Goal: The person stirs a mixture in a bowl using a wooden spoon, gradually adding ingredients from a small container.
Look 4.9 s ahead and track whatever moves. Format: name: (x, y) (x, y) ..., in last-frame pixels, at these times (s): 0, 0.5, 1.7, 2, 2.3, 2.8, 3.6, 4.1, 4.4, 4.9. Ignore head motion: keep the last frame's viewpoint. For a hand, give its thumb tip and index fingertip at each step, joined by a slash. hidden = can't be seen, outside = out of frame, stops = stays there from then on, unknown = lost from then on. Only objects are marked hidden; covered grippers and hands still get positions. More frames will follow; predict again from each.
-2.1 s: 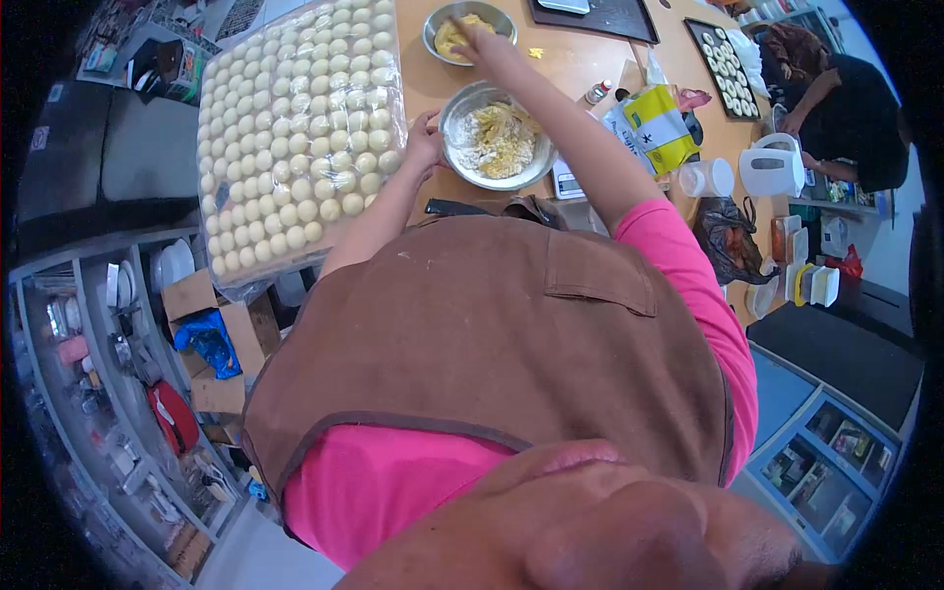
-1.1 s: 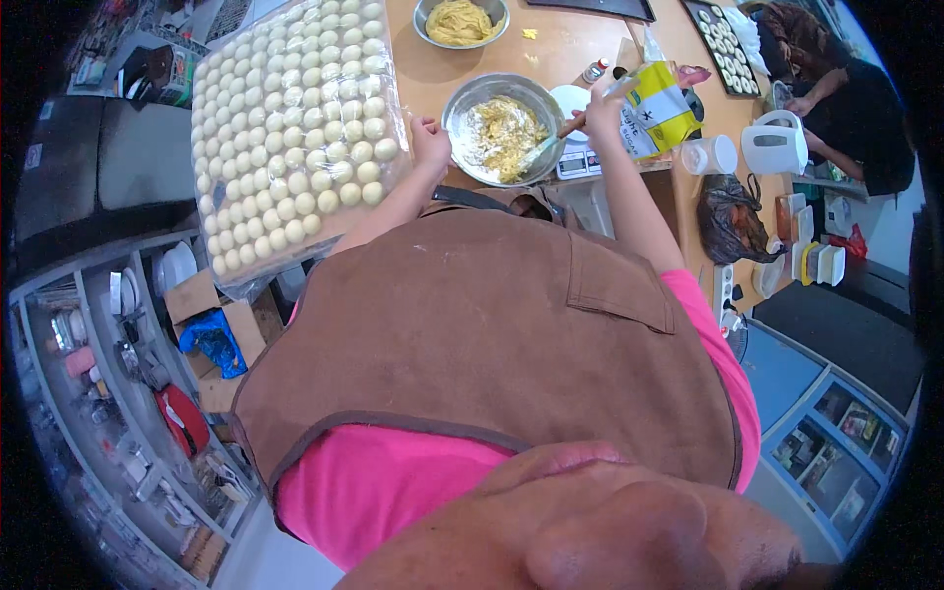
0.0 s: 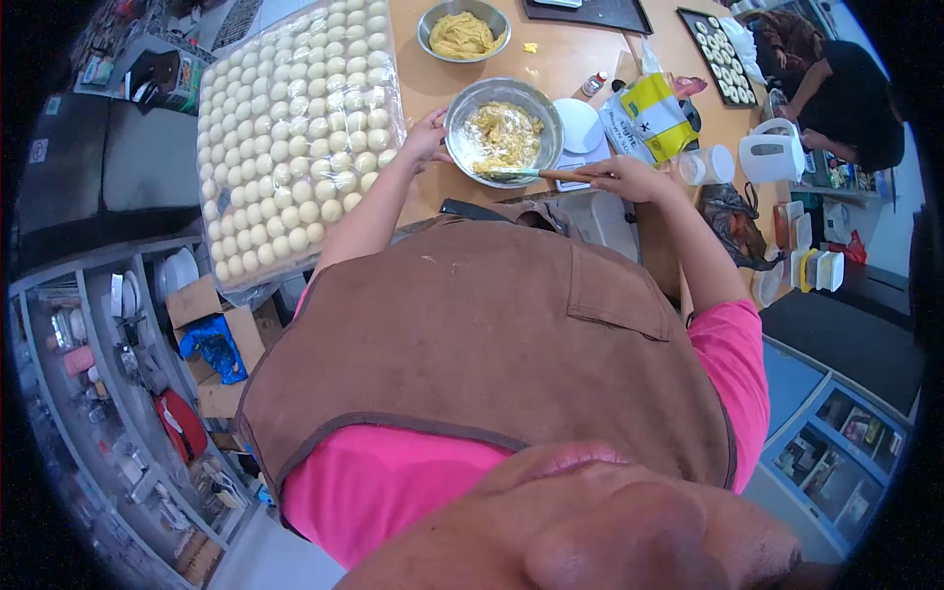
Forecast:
spatula with wooden handle and mint-green head: (549, 174) (517, 166) (557, 142) (545, 111) (565, 128) (561, 166) (511, 169) (544, 153) (533, 150) (529, 171)
left hand: (452, 124)/(450, 105) (449, 129)/(443, 109) (448, 128)/(444, 110) (451, 128)/(446, 110) (454, 125)/(446, 109) (446, 131)/(445, 114) (448, 140)/(439, 127) stops
right hand: (595, 183)/(579, 166) (548, 189)/(542, 170) (607, 168)/(589, 147) (604, 125)/(575, 112) (607, 133)/(582, 123) (604, 169)/(585, 159) (540, 196)/(528, 190) (580, 186)/(569, 159) (564, 182)/(547, 156) (572, 190)/(553, 181)

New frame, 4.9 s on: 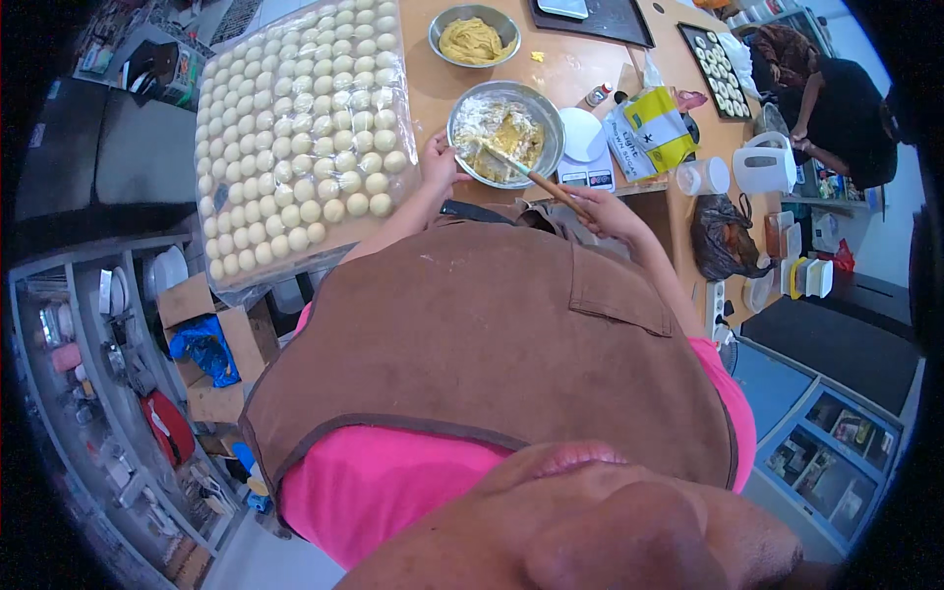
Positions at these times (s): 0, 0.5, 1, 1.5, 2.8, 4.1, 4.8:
spatula with wooden handle and mint-green head: (537, 178) (573, 148) (563, 136) (540, 110) (551, 106) (551, 115) (546, 115)
left hand: (456, 142)/(450, 129) (456, 141)/(448, 125) (453, 147)/(450, 118) (449, 122)/(458, 94) (467, 134)/(461, 103) (467, 139)/(457, 112) (465, 131)/(448, 98)
right hand: (579, 199)/(560, 189) (619, 182)/(606, 161) (596, 165)/(588, 145) (590, 121)/(575, 109) (598, 117)/(587, 102) (595, 130)/(586, 114) (595, 130)/(583, 118)

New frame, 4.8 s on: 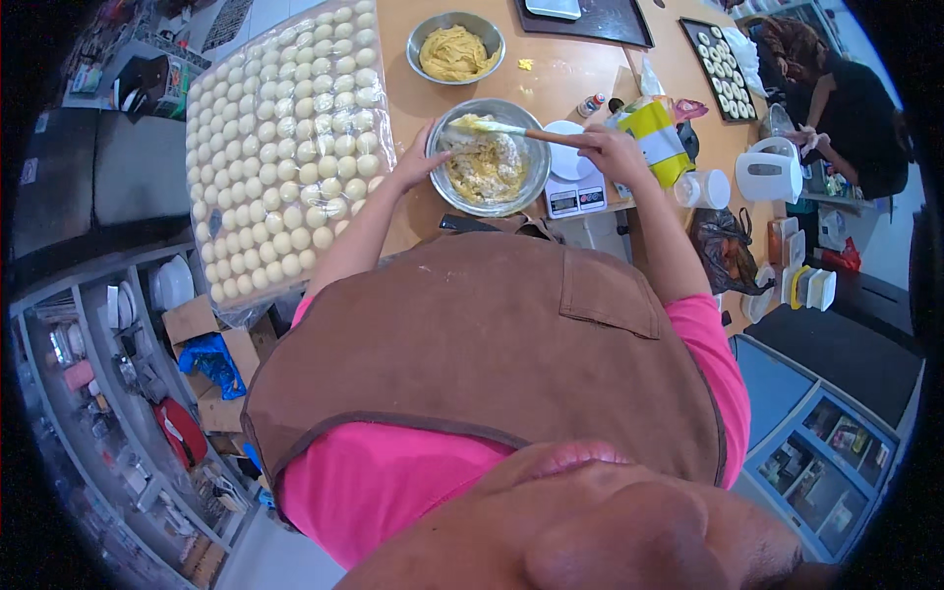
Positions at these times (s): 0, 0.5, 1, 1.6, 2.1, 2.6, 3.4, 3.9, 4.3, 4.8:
spatula with wooden handle and mint-green head: (531, 134) (520, 133) (535, 130) (558, 141) (567, 191) (503, 205) (511, 187) (527, 172) (507, 197) (538, 161)
left hand: (449, 151)/(431, 115) (452, 167)/(435, 132) (444, 145)/(439, 128) (437, 133)/(442, 119) (454, 128)/(455, 116) (443, 137)/(441, 123) (426, 147)/(428, 136) (428, 146)/(431, 136) (424, 144)/(427, 134) (429, 139)/(433, 129)
right hand: (584, 150)/(571, 136) (573, 141)/(558, 127) (595, 141)/(572, 130) (607, 146)/(589, 140) (604, 186)/(597, 194) (541, 217)/(527, 224) (549, 206)/(531, 176) (560, 197)/(537, 168) (534, 212)/(519, 195) (603, 181)/(569, 159)

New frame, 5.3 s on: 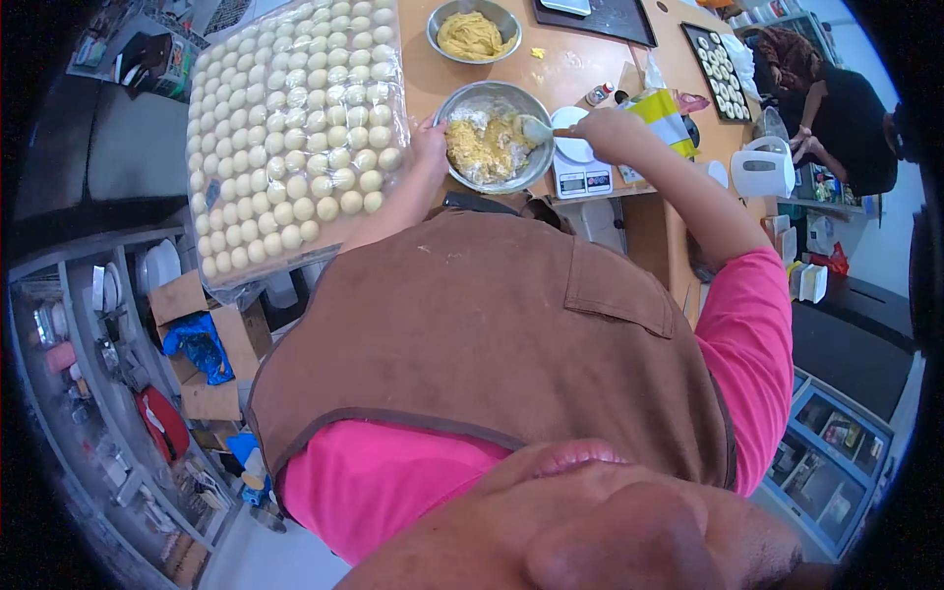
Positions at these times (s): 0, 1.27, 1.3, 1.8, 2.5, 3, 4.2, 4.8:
spatula with wooden handle and mint-green head: (561, 133) (544, 148) (545, 148) (522, 168) (550, 127) (566, 139) (534, 141) (522, 164)
right hand: (599, 136)/(574, 131) (571, 177)/(556, 153) (576, 174)/(555, 147) (542, 185)/(531, 163) (608, 135)/(578, 123) (607, 135)/(593, 131) (563, 168)/(541, 137) (540, 167)/(520, 147)

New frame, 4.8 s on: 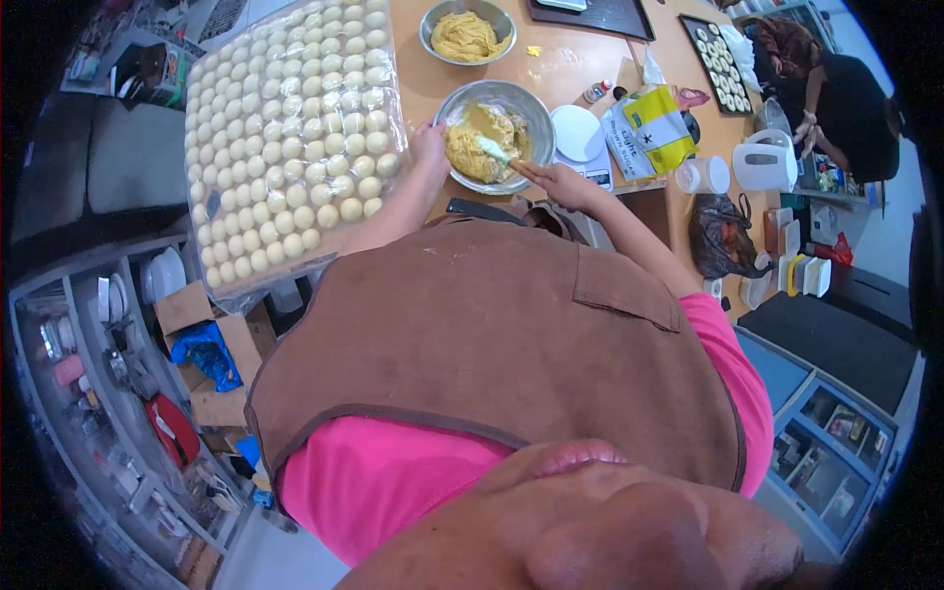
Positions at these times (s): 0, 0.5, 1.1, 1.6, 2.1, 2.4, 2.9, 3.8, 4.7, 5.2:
spatula with wooden handle and mint-green head: (519, 167) (553, 169) (526, 101) (566, 146) (526, 193) (499, 181) (501, 161) (515, 174) (540, 119) (566, 149)
right hand: (537, 170)/(517, 150) (589, 183)/(569, 161) (576, 95)/(545, 93) (610, 132)/(585, 130) (553, 208)/(537, 194) (519, 200)/(508, 186) (516, 170)/(500, 166) (531, 180)/(512, 160) (589, 117)/(548, 110) (602, 154)/(579, 140)

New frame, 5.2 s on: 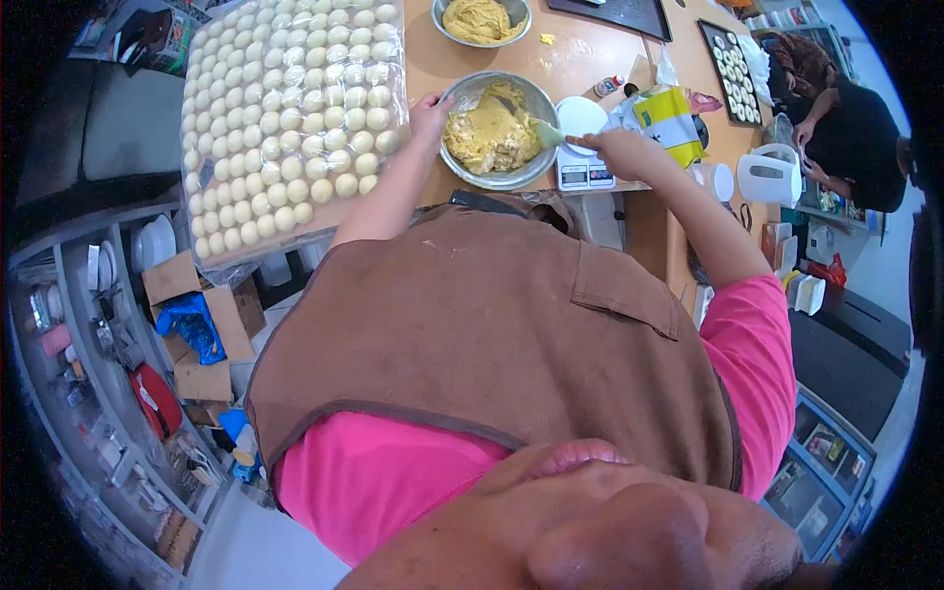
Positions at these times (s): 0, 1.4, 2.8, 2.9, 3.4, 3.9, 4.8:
spatula with wooden handle and mint-green head: (572, 140) (531, 176) (530, 143) (524, 148) (535, 177) (571, 122) (522, 169)
left hand: (455, 93)/(453, 90) (465, 72)/(476, 68) (445, 97)/(451, 89) (445, 96)/(451, 90) (443, 94)/(449, 90) (451, 86)/(457, 82) (443, 91)/(449, 90)
right hand: (609, 149)/(586, 133) (562, 197)/(552, 177) (556, 172)/(568, 170) (542, 173)/(554, 172) (572, 197)/(580, 207) (633, 134)/(628, 125) (545, 188)/(553, 189)

